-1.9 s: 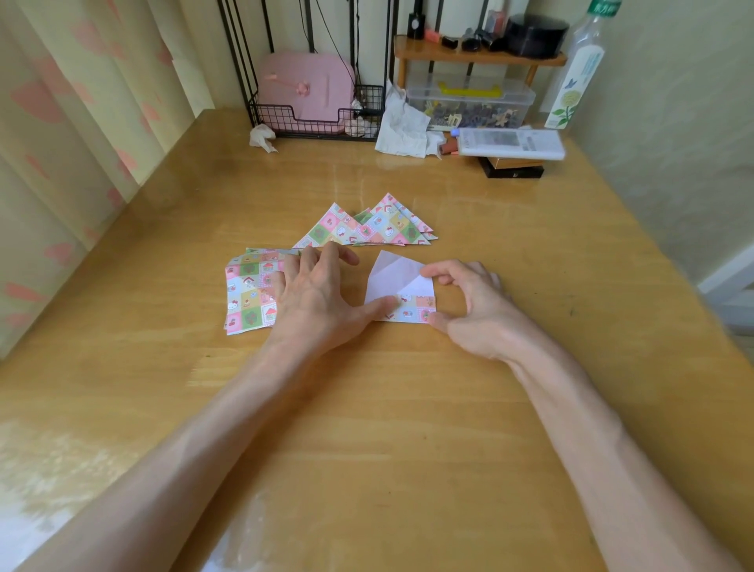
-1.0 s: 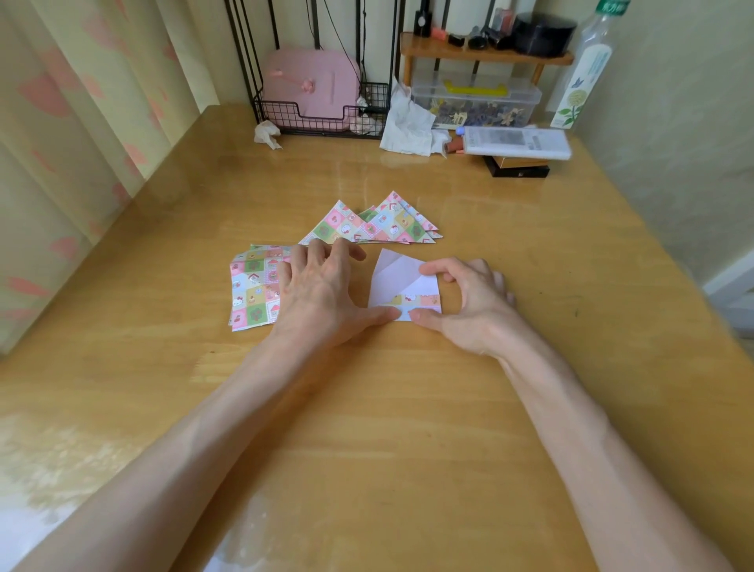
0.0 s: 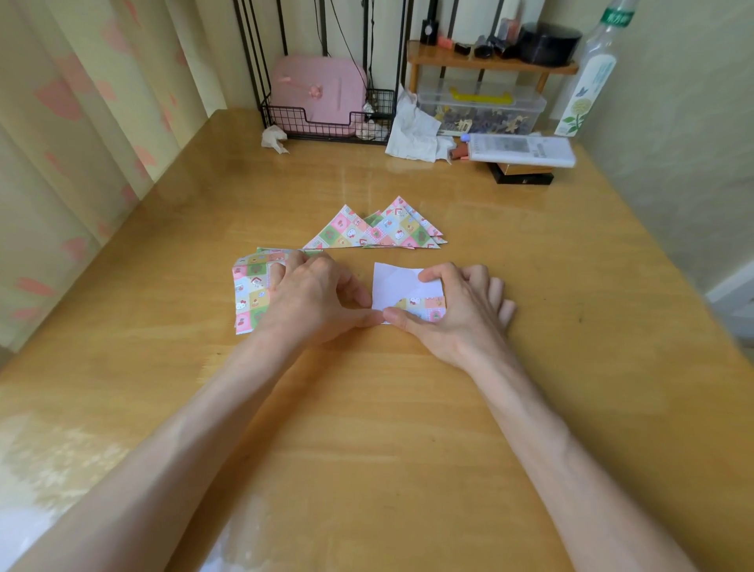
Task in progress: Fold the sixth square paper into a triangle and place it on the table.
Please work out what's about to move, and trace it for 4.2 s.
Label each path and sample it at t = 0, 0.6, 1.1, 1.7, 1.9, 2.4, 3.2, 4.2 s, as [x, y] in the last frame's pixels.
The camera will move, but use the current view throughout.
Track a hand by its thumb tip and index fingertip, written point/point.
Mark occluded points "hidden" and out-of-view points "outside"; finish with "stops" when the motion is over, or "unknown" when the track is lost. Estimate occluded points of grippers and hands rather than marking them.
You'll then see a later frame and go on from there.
patterned origami paper: [408, 296] [409, 294] [410, 295] [419, 302] [414, 305] [413, 311] [403, 317] [395, 321]
left hand: [391, 310]/[363, 301] [387, 311]/[367, 301] [387, 313]/[365, 303] [385, 307]/[379, 300] [385, 294]/[383, 281] [420, 333]/[408, 318] [416, 322]/[408, 295] [396, 321]/[389, 294]
right hand: [383, 310]/[422, 277] [398, 307]/[428, 273] [417, 315]/[435, 265] [425, 285]/[426, 266] [434, 289]/[440, 291] [428, 329]/[424, 274] [420, 326]/[425, 332] [407, 311]/[397, 303]

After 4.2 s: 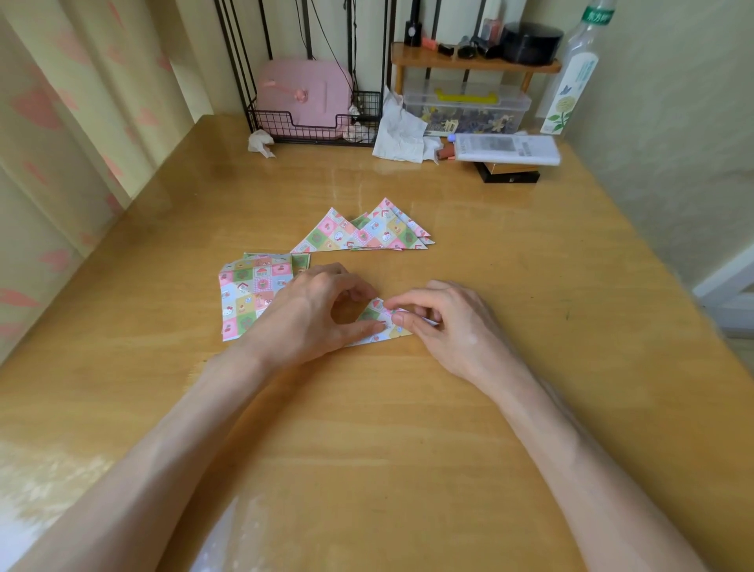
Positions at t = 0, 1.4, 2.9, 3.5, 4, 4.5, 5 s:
left hand: [383, 323]/[376, 296] [394, 328]/[388, 297] [395, 334]/[397, 310] [375, 343]/[392, 311] [370, 349]/[379, 320] [368, 347]/[362, 302] [361, 351]/[357, 298]
right hand: [394, 313]/[385, 306] [391, 315]/[394, 293] [400, 319]/[406, 297] [384, 325]/[400, 297] [368, 328]/[401, 298] [358, 333]/[397, 301] [353, 334]/[394, 301]

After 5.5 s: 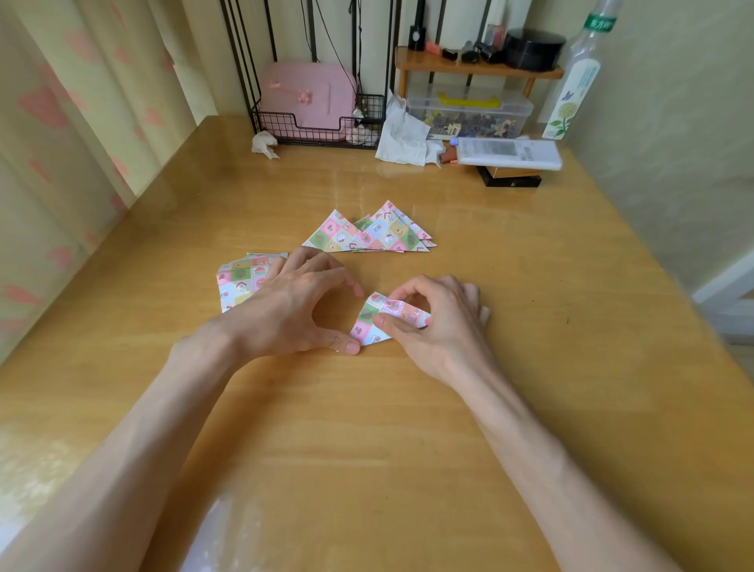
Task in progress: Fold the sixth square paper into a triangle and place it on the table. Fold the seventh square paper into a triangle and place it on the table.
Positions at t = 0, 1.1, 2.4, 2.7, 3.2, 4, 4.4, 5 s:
patterned origami paper: [385, 320] [378, 302] [371, 273] [381, 234] [348, 232] [343, 227] stops
patterned origami paper: [244, 284] [244, 284] [244, 284] [244, 284] [244, 284] [244, 284] [240, 287] [335, 272]
left hand: [361, 350]/[364, 295] [388, 282]/[382, 297] [367, 269]/[363, 293] [298, 212]/[311, 230] [293, 209]/[307, 225] [229, 196]/[253, 202] [228, 209]/[251, 210] [324, 235]/[316, 213]
right hand: [373, 315]/[391, 304] [394, 287]/[398, 293] [405, 280]/[406, 278] [408, 240]/[414, 241] [369, 229]/[375, 228] [311, 268]/[318, 265] [253, 293]/[296, 278] [366, 265]/[368, 266]

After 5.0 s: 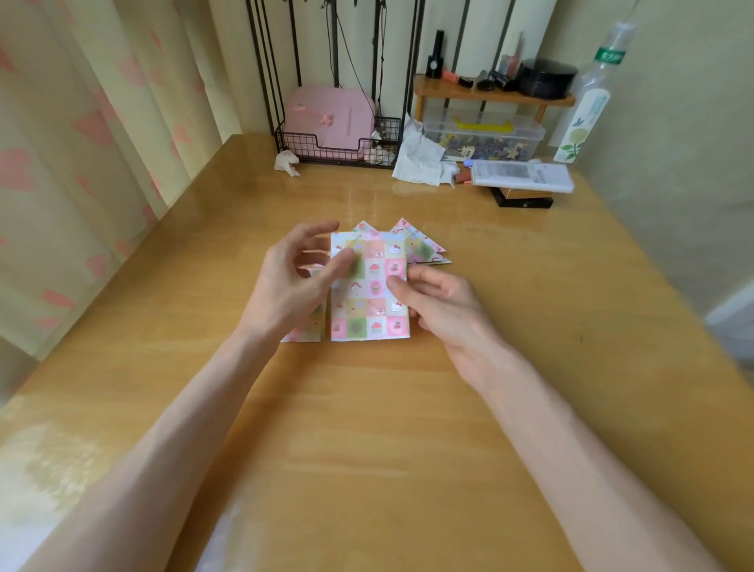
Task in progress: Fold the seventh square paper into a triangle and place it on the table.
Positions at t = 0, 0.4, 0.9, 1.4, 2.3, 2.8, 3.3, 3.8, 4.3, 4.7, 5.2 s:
patterned origami paper: [370, 287] [440, 298] [444, 319] [446, 323] [437, 322] [435, 323] stops
left hand: [347, 251]/[339, 230] [391, 307]/[390, 247] [388, 334]/[387, 332] [391, 332]/[392, 334] [402, 322]/[375, 336] [398, 327]/[367, 340] [396, 325]/[367, 339] [395, 325]/[366, 342] [395, 326]/[365, 340] stops
right hand: [386, 280]/[387, 280] [470, 299]/[460, 295] [451, 347]/[452, 339] [424, 368]/[431, 345] [430, 314]/[438, 320] [427, 312]/[439, 317] [425, 313]/[431, 320] [427, 317]/[442, 333] [428, 314]/[445, 335] stops

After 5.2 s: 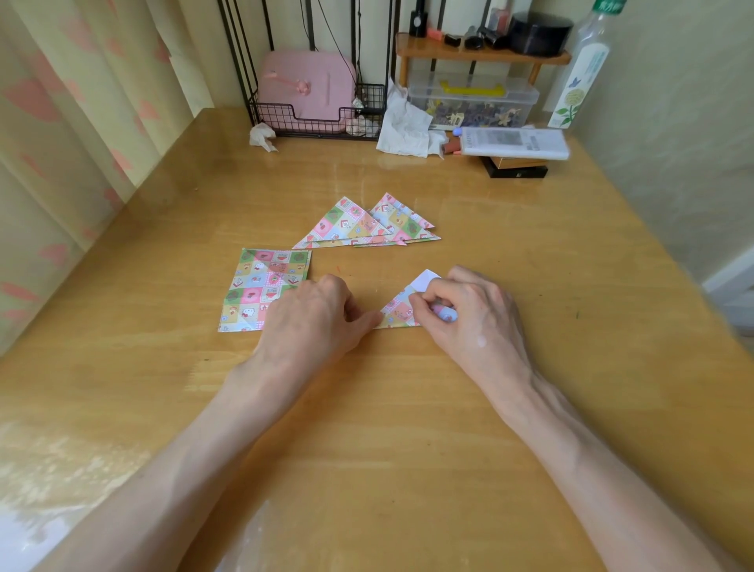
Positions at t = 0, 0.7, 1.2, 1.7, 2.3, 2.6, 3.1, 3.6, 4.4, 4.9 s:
left hand: [380, 310]/[350, 319] [378, 314]/[344, 314] [376, 296]/[362, 296] [392, 308]/[365, 311] [390, 318]/[389, 308] [389, 321]/[389, 306] [367, 318]/[385, 306] [375, 313]/[385, 302] [389, 321]/[393, 299] [388, 320]/[401, 299]
right hand: [420, 296]/[439, 316] [422, 297]/[441, 316] [421, 298]/[441, 316] [420, 298]/[439, 317] [398, 308]/[429, 313] [397, 308]/[426, 309] [388, 314]/[426, 308] [383, 319]/[425, 309] [391, 310]/[424, 306] [398, 306]/[427, 273]

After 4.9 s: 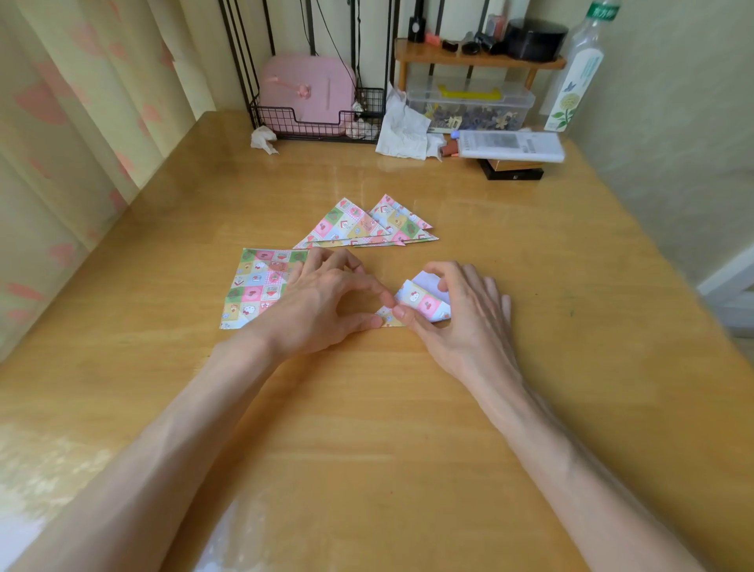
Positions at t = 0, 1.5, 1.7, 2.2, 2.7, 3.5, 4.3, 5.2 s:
left hand: [387, 318]/[399, 297] [384, 319]/[400, 300] [384, 320]/[400, 301] [385, 319]/[399, 300] [415, 302]/[391, 305] [422, 317]/[397, 306] [391, 321]/[381, 306] [390, 323]/[358, 305]
right hand: [396, 304]/[425, 272] [424, 305]/[459, 262] [428, 304]/[462, 264] [436, 307]/[463, 264] [436, 305]/[460, 262] [437, 305]/[460, 265] [436, 305]/[461, 266] [445, 314]/[461, 272]

